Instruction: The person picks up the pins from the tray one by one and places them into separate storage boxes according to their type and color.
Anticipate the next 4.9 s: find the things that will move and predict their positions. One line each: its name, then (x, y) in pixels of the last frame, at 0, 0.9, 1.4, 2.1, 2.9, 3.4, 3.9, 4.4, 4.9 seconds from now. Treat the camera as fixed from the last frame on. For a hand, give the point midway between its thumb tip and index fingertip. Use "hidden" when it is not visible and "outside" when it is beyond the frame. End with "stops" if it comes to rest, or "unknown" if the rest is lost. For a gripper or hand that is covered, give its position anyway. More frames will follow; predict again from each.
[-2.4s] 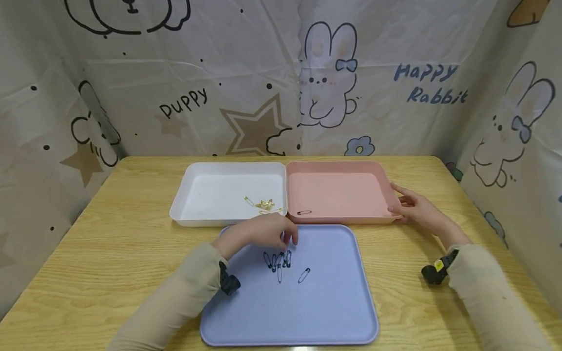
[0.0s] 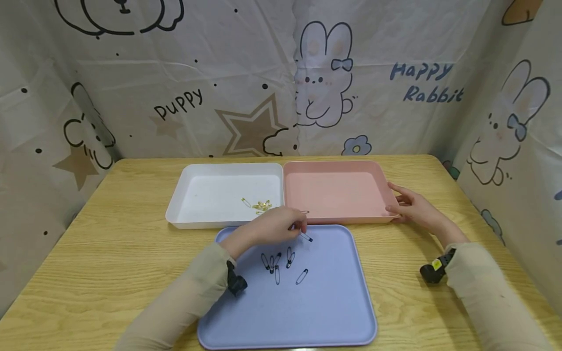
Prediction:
black safety pin: (306, 236) (308, 201) (302, 197) (299, 198) stops
left hand: (301, 231) (302, 199) (301, 195) (298, 198) (297, 221) (307, 248) (305, 271) (305, 269) (307, 261)

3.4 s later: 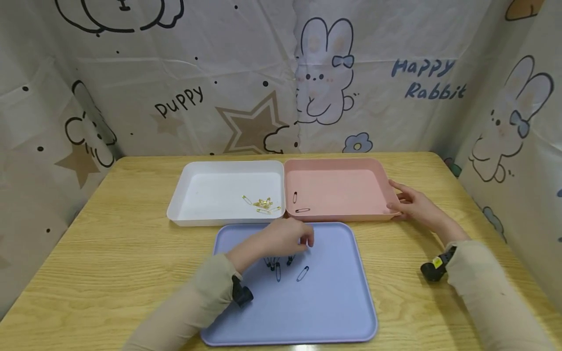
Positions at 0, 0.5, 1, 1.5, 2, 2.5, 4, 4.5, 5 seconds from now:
black safety pin: (303, 274) (303, 274) hidden hidden hidden hidden (310, 203) stops
left hand: (308, 246) (306, 269) (305, 267) (308, 258) (315, 227) (315, 206) (309, 195) (306, 202) (304, 219)

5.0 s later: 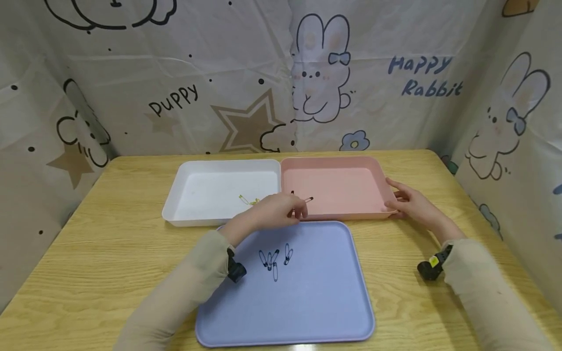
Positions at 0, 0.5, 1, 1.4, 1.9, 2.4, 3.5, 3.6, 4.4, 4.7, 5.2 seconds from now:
black safety pin: (289, 257) (289, 257) (289, 258) (292, 259) (301, 254) (304, 247) (309, 218) (308, 210) (308, 192) stops
black safety pin: (287, 252) (287, 252) (287, 252) (291, 255) (297, 253) (300, 247) (294, 252) stops
left hand: (301, 218) (295, 240) (289, 251) (290, 252) (295, 252) (298, 247) (307, 214) (306, 206) (306, 189) stops

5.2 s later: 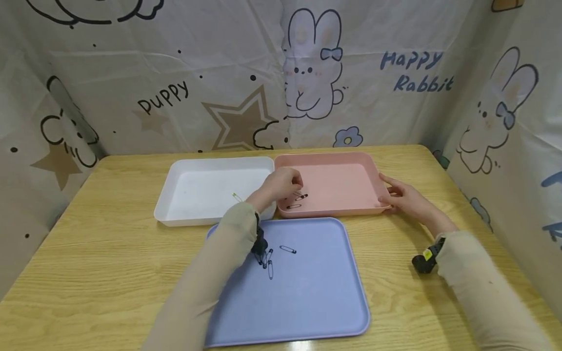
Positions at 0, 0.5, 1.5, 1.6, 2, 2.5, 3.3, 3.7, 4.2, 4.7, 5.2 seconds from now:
black safety pin: (288, 250) (288, 250) (288, 250) (288, 250) (288, 250) (291, 252) (301, 239) (304, 225) (303, 209) (306, 198) (300, 199)
left hand: (300, 187) (295, 191) (289, 233) (289, 238) (288, 248) (288, 249) (298, 236) (301, 222) (301, 204) (304, 194) (301, 194)

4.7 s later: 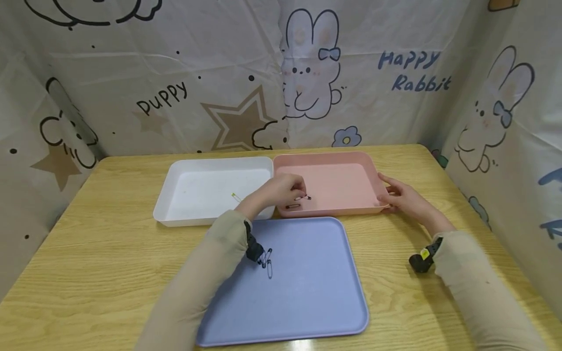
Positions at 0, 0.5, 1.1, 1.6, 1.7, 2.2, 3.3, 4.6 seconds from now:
left hand: (303, 194) (299, 193) (298, 193) (299, 191) (298, 189) (289, 195) (270, 249) (273, 259)

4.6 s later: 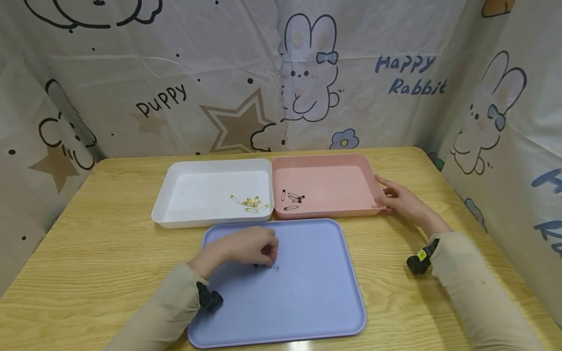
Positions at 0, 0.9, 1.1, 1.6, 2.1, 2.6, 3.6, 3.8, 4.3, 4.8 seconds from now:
black safety pin: (275, 266) (290, 232) (294, 222) (303, 211) (304, 199) (295, 203) stops
left hand: (272, 260) (286, 230) (290, 221) (300, 208) (300, 197) (295, 197) (287, 204) (284, 211) (272, 236) (266, 252)

